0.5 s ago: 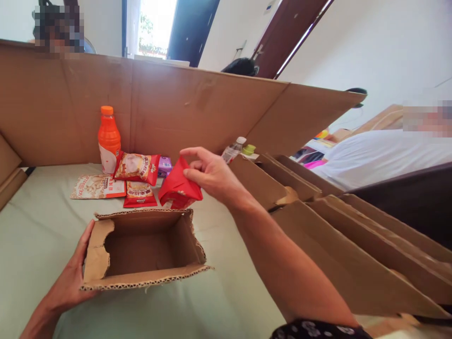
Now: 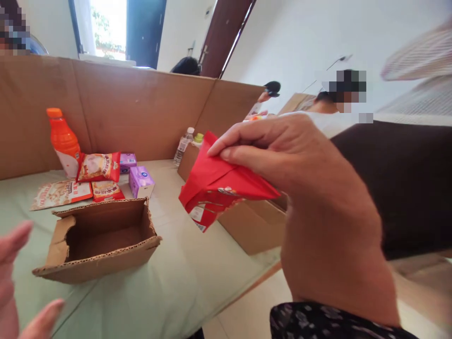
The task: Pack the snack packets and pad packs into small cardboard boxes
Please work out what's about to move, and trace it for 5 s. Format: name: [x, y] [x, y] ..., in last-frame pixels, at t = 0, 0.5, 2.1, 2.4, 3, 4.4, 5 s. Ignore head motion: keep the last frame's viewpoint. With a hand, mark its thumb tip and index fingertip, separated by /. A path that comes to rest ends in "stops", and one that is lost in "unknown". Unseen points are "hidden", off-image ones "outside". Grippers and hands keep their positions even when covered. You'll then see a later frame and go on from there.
small cardboard box: [101, 240] [101, 240] [101, 240] [101, 240] [113, 233] [81, 268] [81, 266]
red snack packet: [219, 184] [167, 224] [158, 139] [149, 153] [100, 197] stops
purple pad pack: [141, 183] [141, 183] [141, 183] [141, 183] [138, 187] [96, 255] [96, 257]
right hand: [225, 152]/[215, 164] [149, 173]/[122, 180] [153, 169]/[152, 151] [147, 165]/[148, 153] [129, 178]/[131, 169] [116, 260]/[104, 249] [116, 232]/[111, 226]

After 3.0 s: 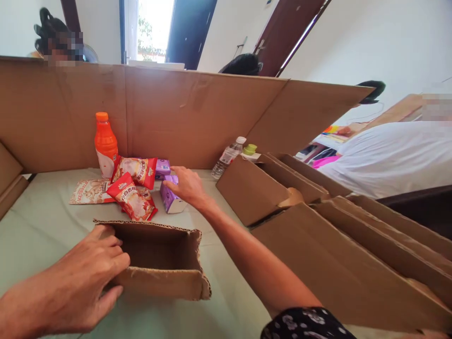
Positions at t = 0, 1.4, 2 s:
small cardboard box: [157, 259] [128, 285] [128, 287]
purple pad pack: [172, 195] [129, 275] [129, 273]
left hand: [116, 279]/[118, 284] [83, 302]/[97, 309] [82, 317]/[101, 325]
right hand: [162, 184]/[165, 174] [151, 285]/[138, 266] [153, 251]/[146, 240]

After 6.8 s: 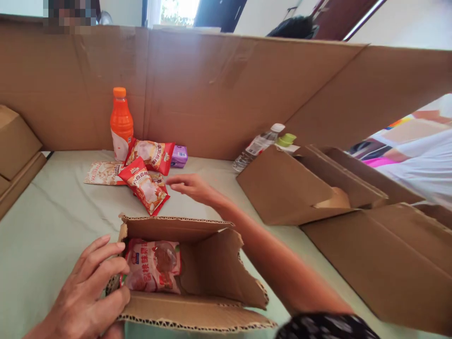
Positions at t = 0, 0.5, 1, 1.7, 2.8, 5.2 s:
small cardboard box: [187, 271] [188, 280] [182, 283] [175, 283] [175, 264] [41, 150]
small cardboard box: [291, 188] [291, 188] [291, 188] [291, 188] [291, 188] [202, 211]
red snack packet: [145, 186] [141, 196] [144, 219] [152, 275] [177, 255] hidden
left hand: [110, 299]/[133, 301] [107, 306]/[129, 306] [110, 302]/[127, 307] [110, 302]/[124, 311] [128, 271]/[126, 247] unknown
right hand: [171, 184]/[167, 184] [144, 199]/[144, 193] unknown

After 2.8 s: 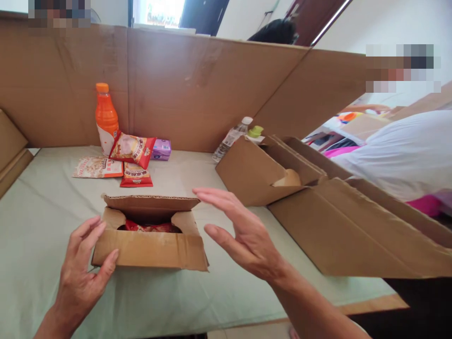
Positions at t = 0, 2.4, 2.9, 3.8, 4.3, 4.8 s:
small cardboard box: [150, 235] [29, 150] stops
small cardboard box: [258, 172] [194, 195] [163, 215] [140, 216] [141, 220] [143, 224]
red snack packet: [132, 149] [132, 149] [132, 149] [178, 178] [204, 207] [287, 111]
right hand: [199, 229]/[186, 203] [212, 222]/[212, 227] [200, 244]/[193, 229] [194, 178]/[191, 181] [194, 201]/[195, 196] [257, 148]/[263, 131]

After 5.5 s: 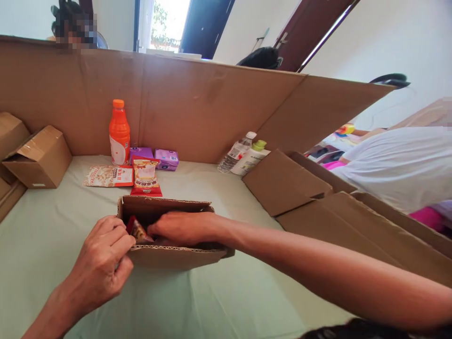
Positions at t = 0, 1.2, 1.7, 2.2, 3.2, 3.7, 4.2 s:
small cardboard box: [173, 235] [174, 225] [170, 231] [148, 239] hidden hidden [48, 194]
small cardboard box: [284, 182] [284, 182] [284, 182] [284, 182] [284, 182] [293, 168] [187, 238]
red snack packet: [140, 232] [170, 231] hidden hidden hidden hidden hidden
left hand: [123, 249]/[134, 257] [124, 248]/[133, 248] [128, 239]/[140, 222] [110, 283]/[120, 244] unknown
right hand: [164, 239]/[162, 245] [217, 230]/[198, 227] [201, 243]/[188, 221] [177, 242]/[161, 223] [194, 209]/[189, 202] [297, 165]/[305, 160] [269, 275]/[259, 287]

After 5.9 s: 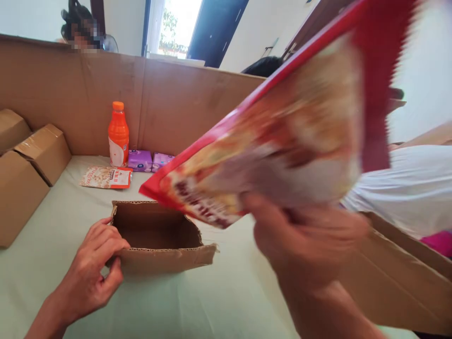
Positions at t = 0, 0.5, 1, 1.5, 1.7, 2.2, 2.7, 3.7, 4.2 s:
small cardboard box: [159, 238] [153, 268] [154, 226] [192, 217] [175, 222] [118, 236] [42, 209] [64, 159] hidden
red and yellow snack packet: [282, 137] [153, 233] [158, 233] [158, 233] hidden hidden hidden hidden hidden
flat white and orange snack packet: [107, 177] [107, 177] [107, 177] [107, 177] [107, 177] [107, 177] [108, 179] [157, 208] [169, 199]
left hand: [116, 253]/[130, 256] [115, 259]/[129, 264] [117, 259]/[128, 249] [125, 251]/[126, 224] [125, 247]/[138, 227] [95, 275]/[106, 249] [50, 245]/[42, 228] [71, 166]/[60, 158] unknown
right hand: [225, 208]/[213, 225] [187, 238]/[190, 251] [197, 221]/[186, 224] [201, 238]/[189, 202] [200, 245]/[185, 225] [172, 252]/[163, 225] [118, 199]/[109, 182] [173, 222]/[165, 215] [281, 226]/[286, 208]

